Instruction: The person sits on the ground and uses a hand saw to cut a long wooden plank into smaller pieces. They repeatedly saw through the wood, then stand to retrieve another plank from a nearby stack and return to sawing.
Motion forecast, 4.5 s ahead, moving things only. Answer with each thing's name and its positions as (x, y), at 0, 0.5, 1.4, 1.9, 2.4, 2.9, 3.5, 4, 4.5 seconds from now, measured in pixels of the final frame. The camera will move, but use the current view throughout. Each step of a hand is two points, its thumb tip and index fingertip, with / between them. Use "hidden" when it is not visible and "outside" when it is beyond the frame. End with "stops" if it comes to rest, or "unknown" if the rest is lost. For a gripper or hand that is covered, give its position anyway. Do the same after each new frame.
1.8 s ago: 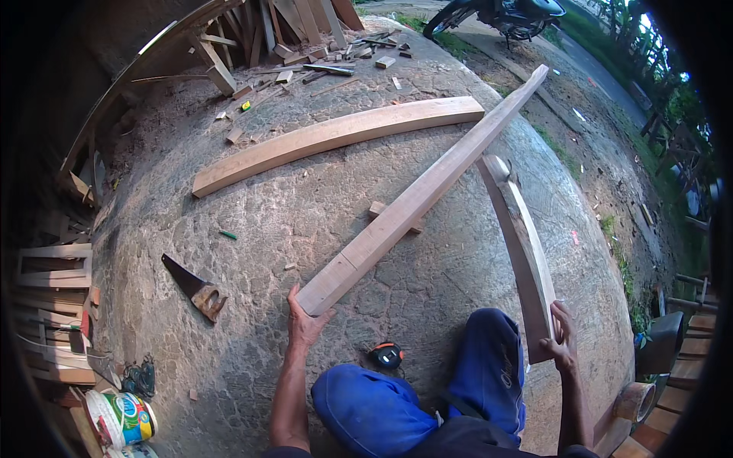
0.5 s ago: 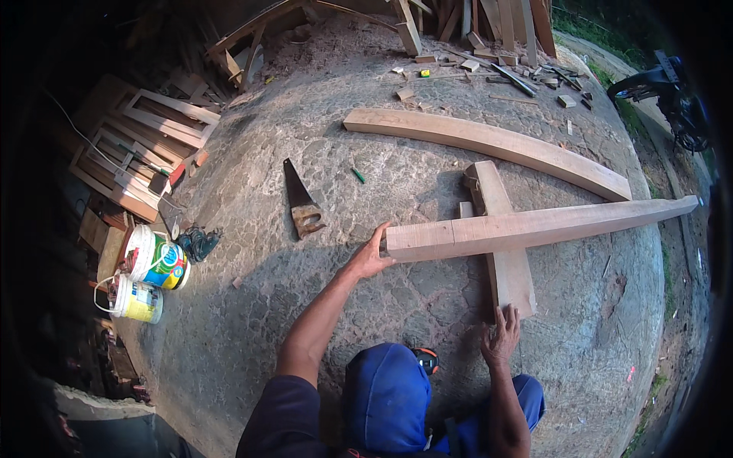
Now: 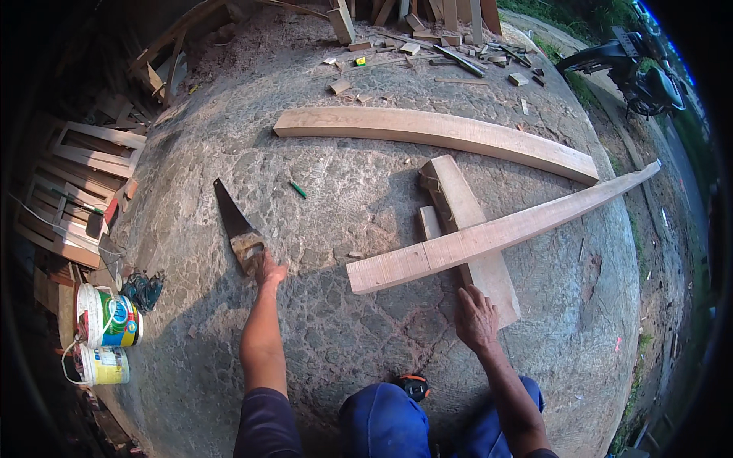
long wooden beam with pencil mark: (502, 232) (502, 232) (502, 232) (523, 225) (525, 217) (524, 214) (528, 216) (525, 214) (522, 214)
hand saw with wooden handle: (238, 228) (246, 234) (522, 246) (579, 369) (493, 384) (482, 379) (443, 283) (441, 259) (434, 240)
left hand: (286, 263)/(264, 248) (278, 281)/(263, 271) (396, 325)/(413, 323) (413, 279)/(396, 229) (406, 268)/(386, 225) (389, 265)/(365, 224) (392, 270)/(369, 224) (378, 253)/(367, 227) (359, 260)/(363, 231)
right hand: (458, 315)/(463, 293) (421, 370)/(422, 353) (473, 348)/(474, 302) (515, 388)/(551, 362) (463, 395)/(488, 368) (461, 397)/(485, 371) (432, 311)/(449, 283) (424, 296)/(443, 266) (416, 277)/(431, 246)

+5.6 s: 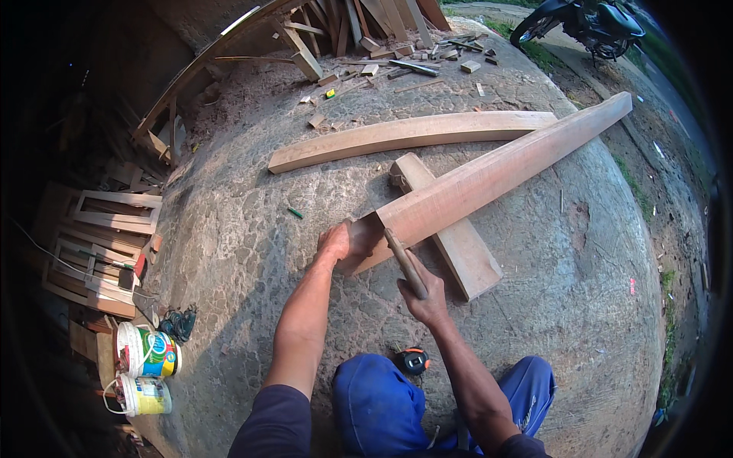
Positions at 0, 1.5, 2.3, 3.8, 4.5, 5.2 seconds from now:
hand saw with wooden handle: (389, 236) (375, 217) (434, 324) (436, 331) (405, 259) (395, 234)
left hand: (360, 249)/(346, 230) (353, 244)/(347, 232) (366, 253)/(351, 233) (372, 253)/(355, 230) (378, 264)/(358, 237) (376, 268)/(359, 239)
right hand: (401, 288)/(410, 255) (389, 268)/(397, 237) (446, 377)/(454, 347) (450, 386)/(460, 358) (421, 310)/(427, 275) (408, 279)/(413, 249)

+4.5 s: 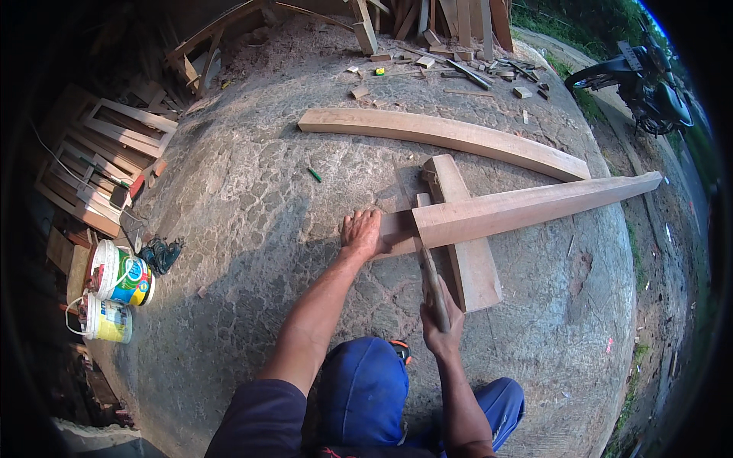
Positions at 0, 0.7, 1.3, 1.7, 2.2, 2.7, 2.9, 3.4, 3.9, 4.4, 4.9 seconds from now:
hand saw with wooden handle: (424, 252) (419, 225) (431, 285) (411, 212) (407, 210) (406, 211) (428, 319) (427, 311) (423, 288) (414, 249) (411, 242)
left hand: (387, 249)/(375, 216) (384, 252)/(376, 219) (379, 238)/(371, 208) (369, 230)/(370, 213) (374, 243)/(364, 209) (370, 226)/(364, 201) (377, 239)/(369, 215) (376, 236)/(369, 213) (375, 236)/(368, 215) stops
right hand: (424, 306)/(440, 274) (420, 272)/(431, 245) (429, 349)/(447, 313) (411, 262)/(424, 233) (407, 257)/(417, 230) (405, 257)/(419, 229) (423, 389)/(447, 359) (424, 378)/(442, 346) (420, 357)/(437, 325) (413, 319)/(428, 286) (412, 313)/(426, 281)

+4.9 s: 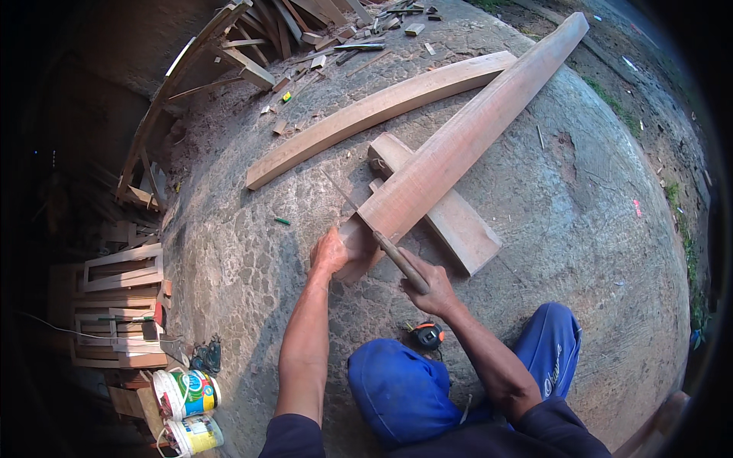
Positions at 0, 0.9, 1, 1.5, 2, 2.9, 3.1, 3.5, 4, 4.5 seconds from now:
long wooden beam with pencil mark: (456, 145) (473, 138) (474, 137) (475, 135) (474, 138) (460, 148) (462, 159) stops
hand saw with wooden handle: (376, 235) (362, 227) (382, 246) (370, 229) (364, 222) (417, 285) (376, 226) (427, 279) (417, 266) (404, 254)
left hand: (353, 251)/(337, 232) (352, 255)/(336, 238) (353, 260)/(336, 242) (351, 257)/(337, 238) (360, 259)/(337, 238) (368, 260)/(342, 239) (376, 263)/(351, 244) stops
right hand: (414, 295)/(409, 261) (386, 279)/(383, 245) (411, 304)/(411, 266) (394, 281)/(394, 245) (388, 269)/(386, 236) (445, 338)/(441, 300) (400, 268)/(395, 236) (458, 334)/(455, 296) (447, 320)/(445, 281) (437, 305)/(431, 269)

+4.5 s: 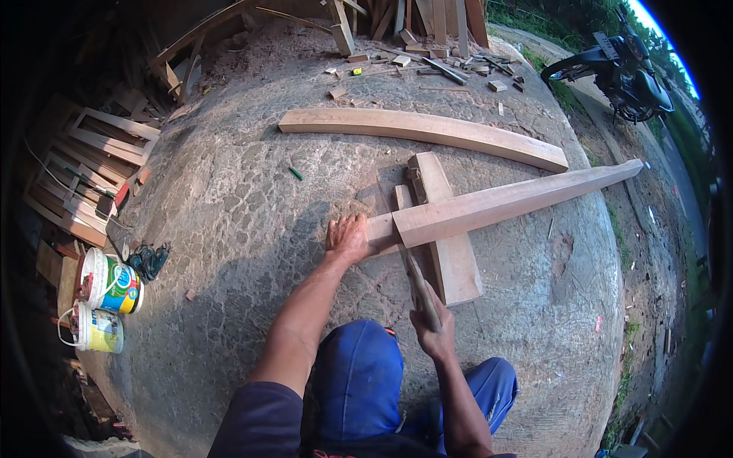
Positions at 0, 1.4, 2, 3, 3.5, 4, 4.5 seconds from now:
long wooden beam with pencil mark: (486, 207) (484, 203) (482, 203) (487, 201) (487, 202) (488, 203) (497, 198)
hand saw with wooden handle: (410, 258) (398, 230) (393, 219) (392, 223) (396, 234) (399, 238) (402, 267)
left hand: (376, 253)/(360, 222) (365, 234)/(356, 214) (368, 242)/(355, 213) (368, 243)/(355, 211) (370, 247)/(355, 215) (367, 247)/(353, 218) (365, 241)/(354, 211)
right hand: (416, 316)/(425, 282) (404, 279)/(415, 249) (397, 268)/(407, 239) (399, 279)/(410, 249) (398, 284)/(411, 253) (399, 289)/(416, 258) (403, 327)/(418, 294)

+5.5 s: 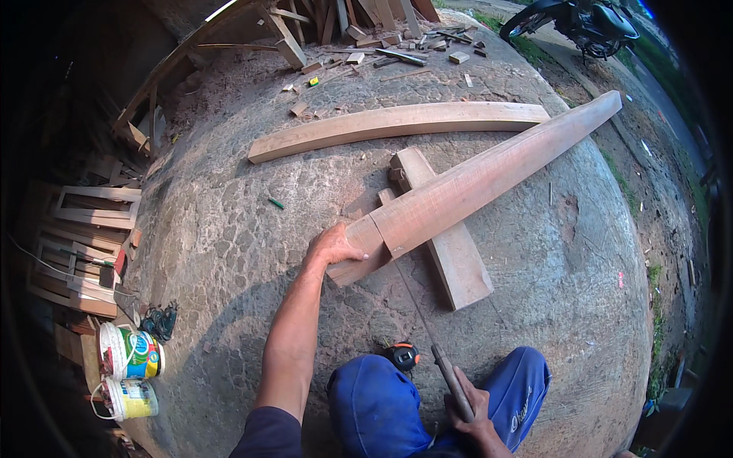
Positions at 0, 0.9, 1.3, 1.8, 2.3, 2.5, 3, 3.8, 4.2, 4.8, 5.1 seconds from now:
hand saw with wooden handle: (431, 339) (434, 322) (398, 256) (393, 249) (392, 246) (441, 345) (438, 337) (394, 251) (422, 306) (401, 264) (443, 346)
left hand: (363, 259)/(346, 230) (366, 259)/(346, 230) (371, 261)/(352, 239) stops
right hand: (450, 394)/(459, 362) (455, 383)/(461, 349) (412, 305)/(416, 271) (409, 295)/(412, 263) (408, 296)/(412, 263) (462, 410)/(469, 377) (458, 401)/(463, 369) (406, 296)/(408, 263) (439, 361)/(443, 328) (415, 311)/(420, 278) (460, 405)/(465, 372)

